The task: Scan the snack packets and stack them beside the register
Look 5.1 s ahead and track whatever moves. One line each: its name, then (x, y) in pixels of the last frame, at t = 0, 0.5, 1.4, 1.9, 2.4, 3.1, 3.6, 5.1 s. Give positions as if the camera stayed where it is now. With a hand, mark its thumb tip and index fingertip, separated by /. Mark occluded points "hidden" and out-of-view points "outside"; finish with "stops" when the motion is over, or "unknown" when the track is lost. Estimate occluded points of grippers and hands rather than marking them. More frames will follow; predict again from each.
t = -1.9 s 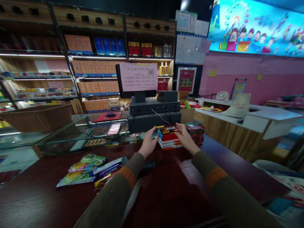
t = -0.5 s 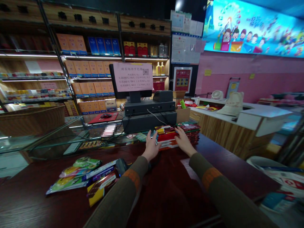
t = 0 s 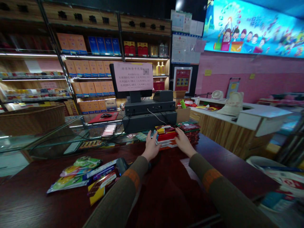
brown and yellow snack packet: (101, 188) (101, 188) (101, 188) (101, 188) (101, 188) (100, 171) (107, 165) (113, 149)
left hand: (160, 145)/(157, 132) (150, 146)/(149, 134) (113, 155)/(119, 148) (108, 166)/(114, 159) (104, 172)/(107, 168) (107, 178)/(108, 163) (112, 169)/(110, 159) (116, 156)/(118, 142)
right hand: (176, 137)/(173, 127) (172, 137)/(169, 127) (135, 150)/(130, 143) (117, 163)/(111, 158) (108, 196)/(106, 175) (107, 171)/(109, 166) (125, 150)/(123, 149) (126, 153)/(119, 142)

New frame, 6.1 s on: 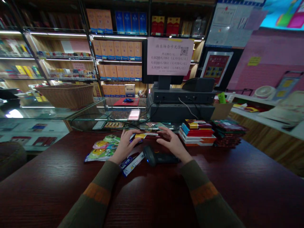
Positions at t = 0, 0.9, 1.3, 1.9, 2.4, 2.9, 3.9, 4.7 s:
brown and yellow snack packet: (146, 136) (150, 131) (148, 134) (147, 136) (141, 133) (137, 132) stops
left hand: (139, 138)/(140, 133) (143, 140)/(139, 123) (138, 138)/(141, 124) (139, 140)/(143, 127) (136, 139)/(136, 127) (132, 139)/(132, 127) stops
right hand: (157, 140)/(158, 128) (160, 130)/(159, 132) (158, 131)/(157, 134) (158, 131)/(156, 135) (159, 137)/(158, 133) (162, 161)/(160, 143) (163, 159)/(160, 149) (161, 163)/(157, 148)

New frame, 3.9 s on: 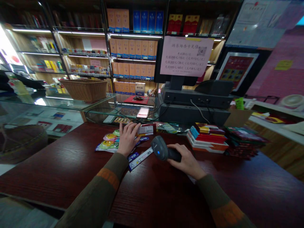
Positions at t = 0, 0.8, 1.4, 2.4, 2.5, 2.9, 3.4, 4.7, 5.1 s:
brown and yellow snack packet: (146, 130) (145, 130) (148, 130) (152, 132) (152, 132) (156, 131) (162, 127) (211, 128) (212, 128)
left hand: (138, 136)/(140, 124) (139, 135)/(140, 124) (141, 135)/(143, 124) (142, 136)/(144, 123) (143, 136)/(143, 123) (146, 135)/(146, 125) (152, 134)/(151, 123) (198, 137)/(199, 124) (199, 141)/(201, 127)
right hand: (169, 159)/(166, 148) (167, 163)/(163, 147) (170, 142)/(167, 138) (160, 139)/(162, 129) (160, 139)/(162, 129) (163, 137)/(164, 128) (171, 132)/(171, 124) (221, 135)/(221, 125) (221, 137)/(221, 127)

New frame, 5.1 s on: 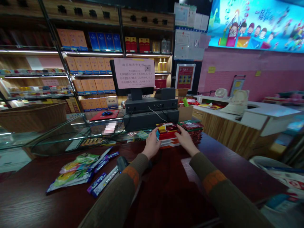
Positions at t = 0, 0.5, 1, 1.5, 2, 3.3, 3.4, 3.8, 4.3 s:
left hand: (159, 141)/(159, 129) (162, 140)/(159, 128) (163, 141)/(160, 127) (161, 140)/(158, 127) (150, 139)/(148, 128) (106, 153)/(107, 144) (104, 154)/(105, 145) (104, 157)/(103, 150) (100, 157)/(105, 152)
right hand: (176, 132)/(175, 124) (176, 132)/(175, 124) (176, 132)/(175, 124) (177, 132)/(177, 123) (175, 133)/(174, 125) (134, 147)/(131, 140) (133, 148)/(130, 141) (132, 151)/(129, 144) (133, 152)/(130, 145)

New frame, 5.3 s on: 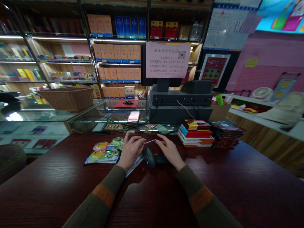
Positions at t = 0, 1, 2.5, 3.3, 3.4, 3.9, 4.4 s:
black barcode scanner: (156, 159) (156, 159) (156, 159) (156, 159) (156, 159) (156, 158) (152, 154)
blue and white stick packet: (148, 142) (153, 137) (152, 135) (143, 135) (141, 134) (137, 134) (140, 135)
left hand: (143, 144)/(146, 141) (143, 149)/(146, 140) (141, 143)/(142, 139) (131, 140)/(132, 134) (130, 139)/(131, 133) (126, 139)/(126, 133) (129, 139)/(130, 133)
right hand: (157, 141)/(156, 135) (162, 135)/(165, 137) (163, 134)/(164, 134) (164, 138)/(163, 137) (161, 144)/(159, 140) (161, 166)/(156, 154) (157, 162)/(152, 151)

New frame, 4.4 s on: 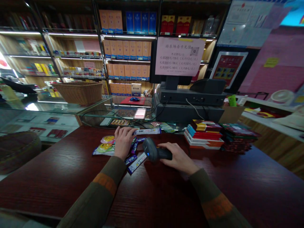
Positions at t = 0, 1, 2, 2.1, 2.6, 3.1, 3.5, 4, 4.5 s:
black barcode scanner: (157, 151) (158, 153) (162, 156) stops
blue and white stick packet: (147, 132) (148, 132) (155, 134) (157, 136) (158, 135) (161, 135) (171, 134) (198, 143) (216, 153)
left hand: (135, 135)/(137, 129) (135, 135)/(137, 129) (141, 137)/(142, 131) (142, 138)/(144, 132) (146, 138)/(146, 132) (146, 136)/(146, 130) (155, 133)/(157, 129) (181, 141)/(183, 140) (203, 159)/(204, 151)
right hand: (162, 159)/(157, 148) (163, 161)/(159, 147) (173, 141)/(171, 131) (173, 141)/(170, 132) (173, 139)/(171, 137) (176, 135)/(176, 132) (188, 135)/(189, 130) (217, 145)/(214, 145) (235, 155)/(229, 152)

